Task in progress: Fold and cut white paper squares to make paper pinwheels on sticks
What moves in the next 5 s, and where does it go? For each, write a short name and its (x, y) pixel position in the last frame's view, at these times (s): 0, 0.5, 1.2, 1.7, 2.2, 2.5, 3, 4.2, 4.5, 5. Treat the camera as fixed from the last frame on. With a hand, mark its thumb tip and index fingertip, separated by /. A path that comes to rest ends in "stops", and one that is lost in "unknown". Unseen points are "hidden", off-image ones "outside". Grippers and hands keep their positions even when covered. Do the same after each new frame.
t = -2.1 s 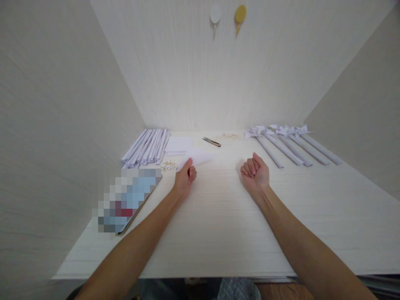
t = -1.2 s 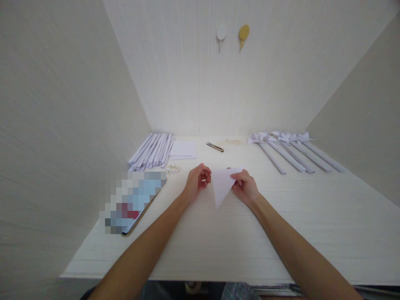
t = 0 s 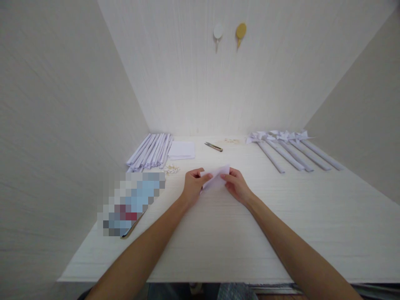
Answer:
folded white paper square: (216, 176) (220, 179) (215, 172) (209, 175) (209, 175) (211, 180) (216, 170) (219, 190) stops
left hand: (215, 175)/(202, 181) (215, 173)/(213, 181) (205, 169)/(202, 169) (202, 167)/(201, 174) (208, 172)/(208, 175) (215, 176)/(214, 181) (215, 172)/(211, 169) (226, 184)/(222, 186) stops
right hand: (218, 176)/(218, 175) (218, 174)/(221, 172) (219, 171)/(221, 177) (226, 173)/(222, 166) (214, 181)/(216, 183) (216, 176)/(218, 180) (222, 169)/(221, 174) (219, 172)/(218, 173) (219, 172)/(220, 174) (220, 172)/(221, 175)

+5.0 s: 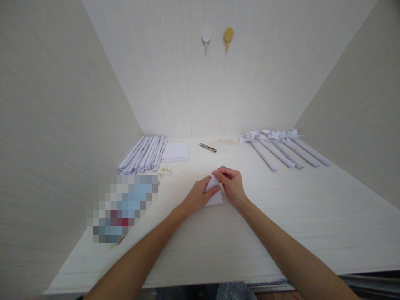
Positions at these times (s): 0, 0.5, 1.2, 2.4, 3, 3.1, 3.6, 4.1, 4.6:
folded white paper square: (214, 192) (214, 192) (214, 192) (217, 173) stops
left hand: (220, 186)/(215, 190) (220, 186)/(215, 190) (220, 186)/(218, 183) (204, 172)/(201, 166) (197, 167)/(198, 166) (197, 167)/(198, 166) (197, 167)/(198, 166) (198, 167)/(199, 166) (198, 168)/(201, 169)
right hand: (212, 173)/(214, 176) (213, 173)/(214, 176) (213, 172)/(212, 178) (232, 160)/(228, 164) (229, 161)/(225, 164) stops

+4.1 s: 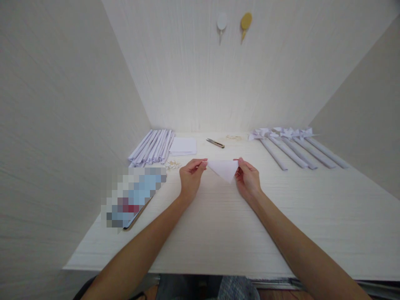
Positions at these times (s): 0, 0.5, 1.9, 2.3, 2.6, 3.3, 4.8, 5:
right hand: (238, 157)/(235, 161) (238, 158)/(235, 161) (233, 159)/(228, 163) (214, 172)/(215, 173) (215, 171)/(217, 175) (216, 171)/(217, 172) (217, 171)/(218, 169) (217, 171)/(217, 167)

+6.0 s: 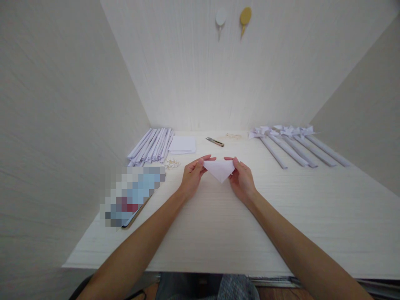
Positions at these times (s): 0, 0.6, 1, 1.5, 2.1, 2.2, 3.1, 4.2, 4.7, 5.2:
folded white paper square: (219, 168) (219, 169) (218, 169) (217, 170) (214, 171) (213, 171) (216, 174) (214, 175) (216, 170) (216, 170)
left hand: (204, 159)/(210, 157) (204, 157)/(210, 159) (201, 157)/(209, 159) (200, 158)/(208, 160) (199, 158)/(204, 162) (199, 158)/(204, 162) (202, 162)/(207, 166) (203, 163)/(207, 165) (200, 162)/(206, 163) (201, 160)/(206, 161)

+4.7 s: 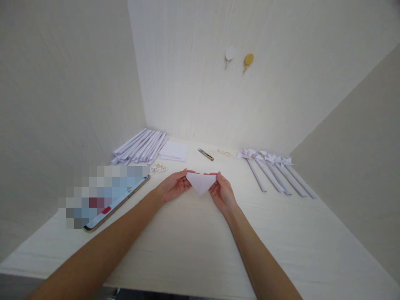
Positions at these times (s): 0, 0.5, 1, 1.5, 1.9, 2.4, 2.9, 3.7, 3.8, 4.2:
folded white paper square: (201, 182) (201, 181) (199, 182) (199, 182) (205, 180) (201, 195) (205, 191) (204, 171) (204, 174) (200, 168)
left hand: (187, 171)/(193, 172) (188, 169)/(193, 171) (188, 169)/(191, 172) (191, 168)/(190, 174) (194, 170)/(194, 173) (203, 185)/(196, 192) (201, 185)/(192, 190) (199, 174)/(201, 185) (198, 172)/(201, 184) (199, 173)/(198, 181)
right hand: (215, 169)/(211, 175) (218, 169)/(209, 172) (217, 170)/(209, 175) (216, 171)/(211, 179) (221, 170)/(215, 178) (208, 176)/(213, 187) (216, 174)/(220, 188) (219, 173)/(214, 173) (215, 174)/(211, 175) (214, 174)/(215, 176)

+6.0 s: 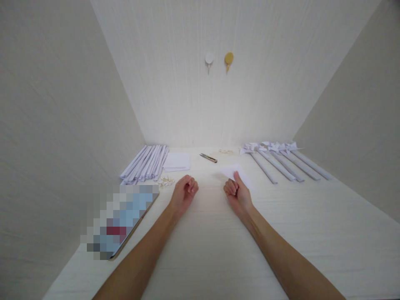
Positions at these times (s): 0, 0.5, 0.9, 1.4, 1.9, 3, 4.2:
folded white paper square: (234, 176) (212, 182) (189, 172) (224, 172) (205, 196) (185, 181) (211, 187)
small thread snips: (209, 158) (209, 158) (209, 158) (209, 158) (209, 158) (207, 158) (234, 184)
left hand: (195, 177)/(190, 188) (208, 182)/(203, 202) (187, 171)/(185, 190) (202, 180)/(195, 196) (212, 197)/(212, 202) (191, 176)/(187, 184) (212, 193)/(208, 204)
right hand: (234, 169)/(237, 189) (213, 182)/(219, 199) (236, 171)/(238, 188) (231, 172)/(236, 189) (221, 180)/(227, 196) (207, 159)/(210, 156) (219, 183)/(226, 192)

